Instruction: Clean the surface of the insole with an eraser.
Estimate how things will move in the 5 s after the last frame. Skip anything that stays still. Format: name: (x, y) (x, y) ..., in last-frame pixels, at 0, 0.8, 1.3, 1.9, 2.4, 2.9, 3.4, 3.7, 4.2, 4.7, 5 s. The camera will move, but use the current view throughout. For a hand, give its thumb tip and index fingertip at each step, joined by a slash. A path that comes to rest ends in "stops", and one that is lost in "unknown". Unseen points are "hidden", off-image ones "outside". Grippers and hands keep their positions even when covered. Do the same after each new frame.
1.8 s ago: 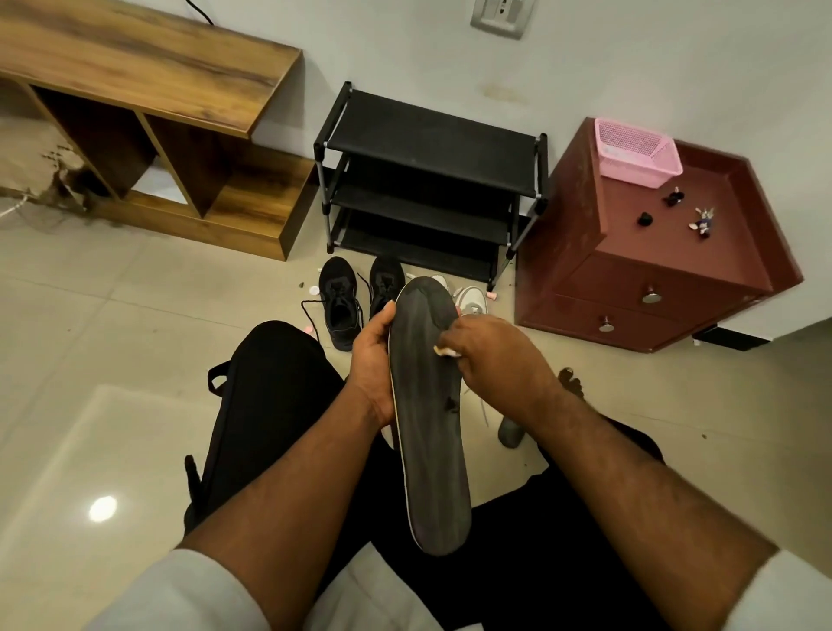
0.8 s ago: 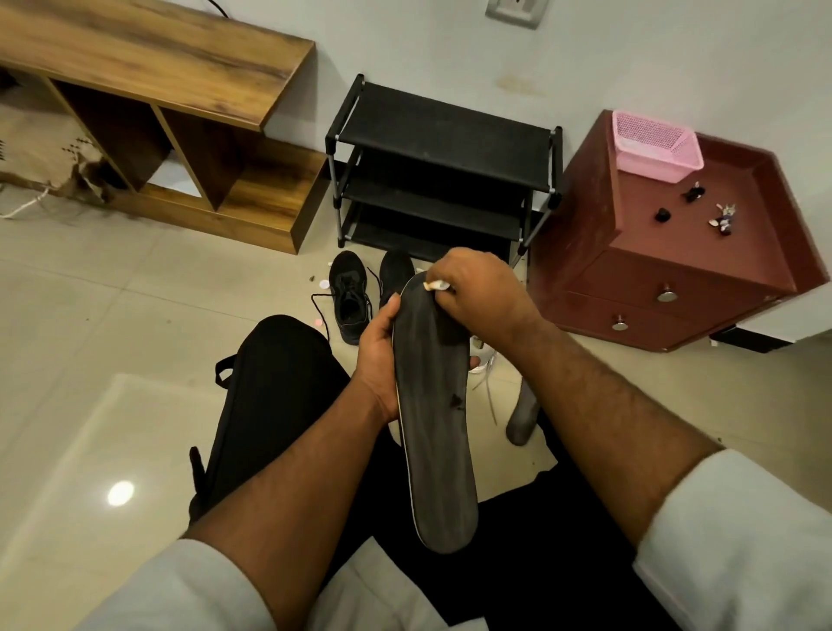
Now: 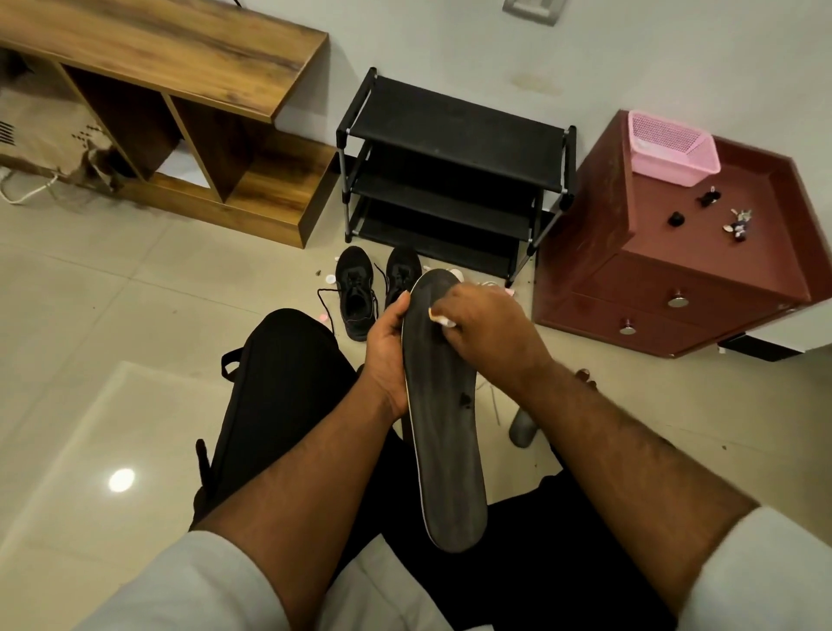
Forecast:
dark grey shoe insole: (443, 409) (440, 407) (440, 403) (440, 401) (447, 393) (449, 384) (449, 385) (451, 385) (442, 384) (447, 394) (445, 384)
small white and tan eraser: (441, 317) (417, 341) (414, 321) (436, 271) (428, 319) (434, 301) (422, 297) (433, 271) (411, 309) (420, 298) (471, 340)
left hand: (411, 296)/(456, 308) (400, 291)/(452, 308) (404, 289)/(451, 306) (409, 284)/(449, 293) (395, 293)/(436, 299) (386, 280)/(442, 286) (394, 277)/(447, 287) (402, 276)/(452, 283) (393, 275)/(442, 287) (399, 282)/(447, 292) (393, 275)/(446, 284)
right hand: (440, 321)/(438, 318) (416, 346)/(407, 342) (411, 320)/(405, 318) (435, 265)/(425, 259) (430, 322)/(422, 316) (434, 299)/(427, 293) (418, 293)/(407, 284) (427, 269)/(419, 260) (403, 309)/(389, 300) (417, 297)/(404, 289) (467, 345)/(460, 327)

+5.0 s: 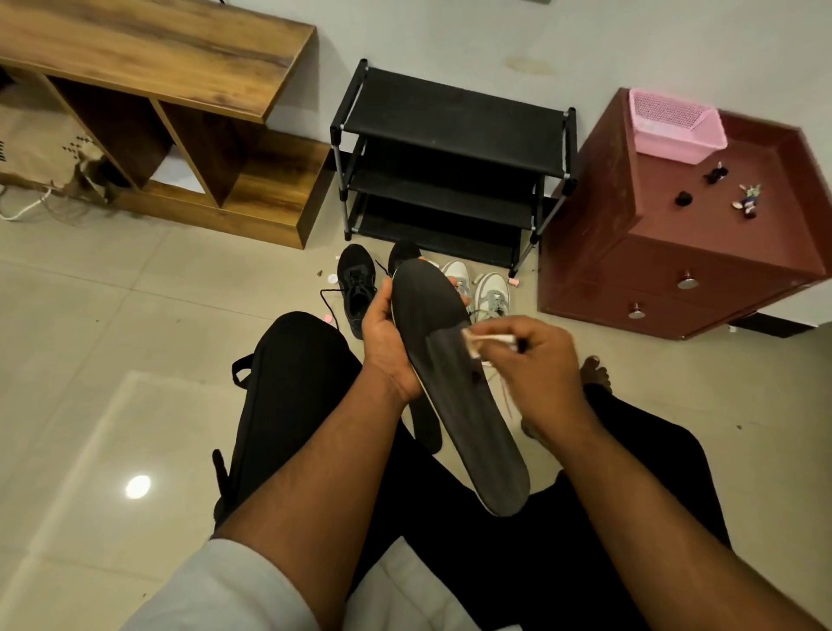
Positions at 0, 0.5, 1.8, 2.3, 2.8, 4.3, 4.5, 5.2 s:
dark grey shoe insole: (458, 385) (453, 364) (455, 370) (462, 372) (444, 373) (437, 369) (445, 359) (456, 360)
small white and tan eraser: (482, 340) (503, 346) (456, 308) (466, 313) (445, 365) (416, 326) (419, 361) (451, 329)
left hand: (398, 276)/(453, 283) (399, 285)/(454, 287) (406, 284)/(473, 301) (412, 284)/(480, 300) (401, 278)/(476, 297) (403, 293)/(455, 304) (414, 294)/(460, 309) (427, 284)/(472, 298)
right hand: (478, 344)/(470, 327) (489, 345)/(486, 333) (464, 312)/(460, 310) (473, 310)/(467, 316) (456, 371)/(445, 364) (412, 320)/(405, 324) (429, 360)/(418, 362) (453, 319)/(440, 320)

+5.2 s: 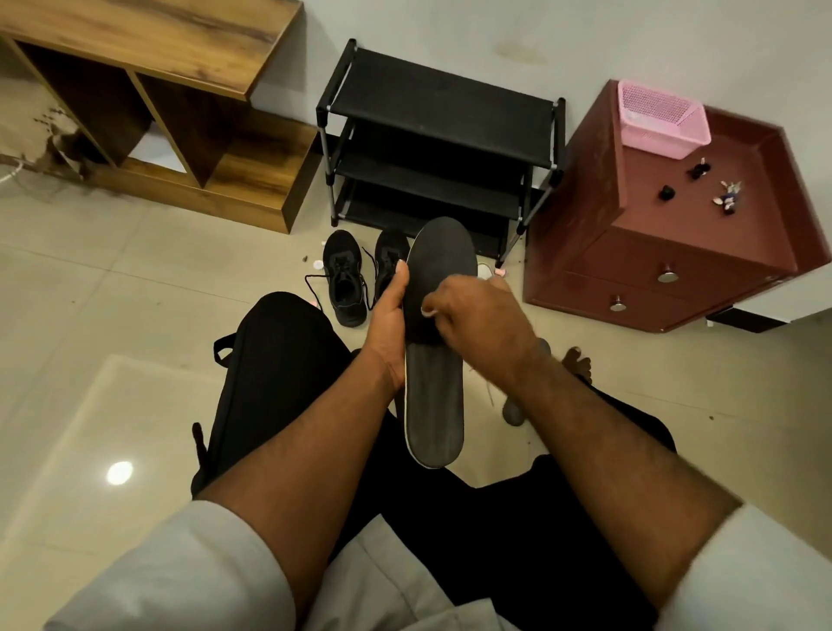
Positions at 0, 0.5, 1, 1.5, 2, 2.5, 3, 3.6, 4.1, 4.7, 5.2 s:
dark grey shoe insole: (434, 343) (431, 334) (440, 336) (425, 328) (426, 327) (424, 325) (431, 330) (429, 335) (436, 341) (438, 347) (440, 351)
small white and tan eraser: (429, 312) (445, 315) (455, 303) (441, 346) (441, 343) (437, 338) (414, 345) (439, 338) (447, 335) (417, 352) (412, 356)
left hand: (407, 267)/(451, 283) (391, 266)/(442, 275) (401, 267)/(458, 280) (387, 261)/(445, 280) (385, 261)/(444, 279) (385, 252)/(463, 286) (391, 267)/(454, 272) (397, 260)/(454, 267) (372, 249)/(458, 270) (363, 250)/(449, 267) (372, 250)/(425, 256)
right hand: (431, 302)/(419, 304) (445, 311)/(432, 309) (458, 301)/(449, 299) (442, 350)/(435, 341) (444, 346)/(437, 339) (442, 338)/(431, 332) (422, 346)/(410, 340) (447, 341)/(435, 334) (454, 339)/(446, 329) (427, 350)/(418, 347) (417, 352)/(409, 349)

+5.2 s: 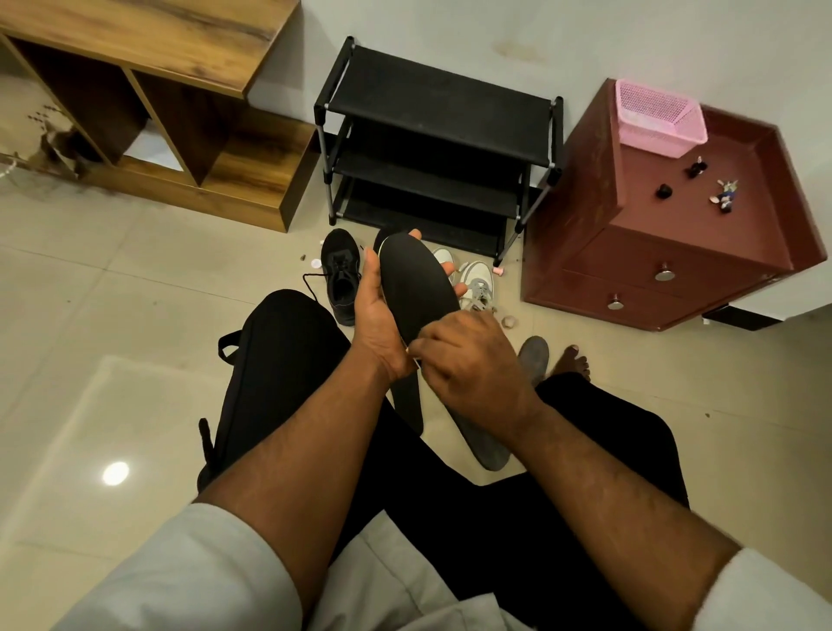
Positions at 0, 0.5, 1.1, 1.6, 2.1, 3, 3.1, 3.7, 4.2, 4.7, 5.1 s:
dark grey shoe insole: (441, 350) (441, 351) (448, 357) (447, 360) stops
small white and tan eraser: (413, 355) (408, 342) (421, 332) (424, 330) (440, 318) (421, 313) (444, 299) (434, 294) (423, 288) (400, 304) (415, 263)
left hand: (374, 250)/(426, 255) (380, 250)/(428, 252) (387, 250)/(432, 247) (386, 253)/(429, 247) (384, 255)/(431, 249) (381, 259)/(441, 255) (383, 260)/(447, 262) (390, 257)/(447, 257) (389, 255)/(449, 262) (381, 253)/(446, 266) (393, 258)/(453, 263)
right hand: (419, 351)/(411, 348) (413, 337)/(405, 332) (429, 330)/(419, 324) (431, 326)/(421, 322) (446, 317)/(437, 312) (429, 311)/(422, 310) (453, 297)/(444, 295) (439, 292)/(429, 289) (433, 283)/(422, 282) (411, 296)/(401, 299) (424, 261)/(414, 260)

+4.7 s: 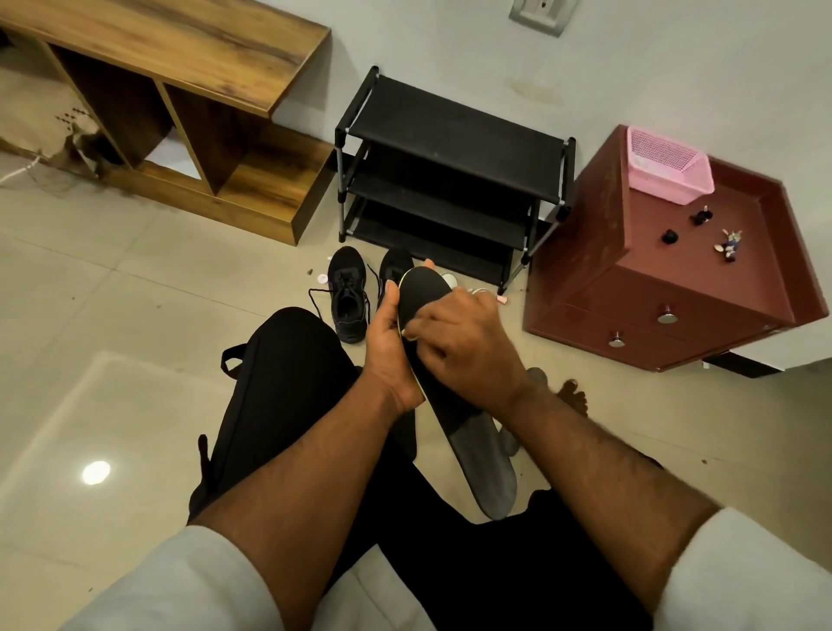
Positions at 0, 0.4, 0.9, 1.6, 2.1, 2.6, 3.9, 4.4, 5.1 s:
dark grey shoe insole: (454, 393) (455, 397) (459, 396) (444, 341) (444, 327) (426, 322) (423, 321) (424, 323) (411, 324)
small white and tan eraser: (408, 336) (426, 296) (445, 308) (496, 379) (457, 354) (461, 389) (467, 409) (461, 368) (456, 407)
left hand: (393, 282)/(456, 300) (404, 288)/(463, 298) (397, 285)/(464, 295) (421, 293)/(494, 320) (408, 292)/(485, 318) (387, 284)/(470, 309) (376, 290)/(469, 305) (377, 290)/(468, 309) (367, 292)/(456, 306)
right hand: (419, 329)/(409, 331) (435, 295)/(425, 292) (454, 306)/(444, 305) (484, 372)/(488, 364) (466, 355)/(455, 347) (469, 392)/(460, 386) (463, 409)/(456, 399) (456, 361)/(452, 352) (454, 406)/(444, 397)

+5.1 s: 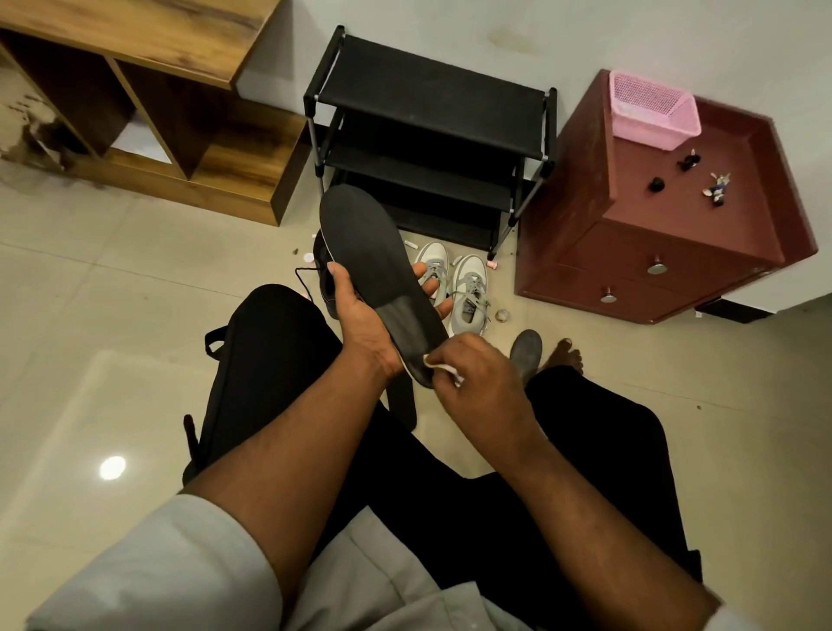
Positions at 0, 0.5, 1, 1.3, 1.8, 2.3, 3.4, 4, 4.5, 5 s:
dark grey shoe insole: (389, 288) (381, 288) (405, 291) (435, 308) (433, 305) (408, 295) (415, 250) (423, 245) (437, 259) (481, 287)
small white and tan eraser: (441, 367) (408, 369) (402, 336) (412, 325) (431, 346) (416, 389) (408, 305) (403, 308) (392, 338) hidden
left hand: (341, 258)/(432, 265) (335, 258)/(425, 265) (363, 259)/(450, 281) (413, 277)/(465, 299) (406, 272)/(473, 298) (364, 267)/(441, 278) (381, 247)/(433, 261) (389, 263)/(442, 270) (401, 266)/(454, 289) (429, 283)/(467, 308)
right hand: (438, 366)/(428, 358) (415, 377)/(406, 372) (414, 340)/(402, 339) (420, 325)/(409, 323) (424, 340)/(413, 338) (422, 391)/(409, 387) (414, 309)/(408, 306) (414, 310)/(401, 310) (404, 342)/(389, 337) (424, 356)/(421, 336)

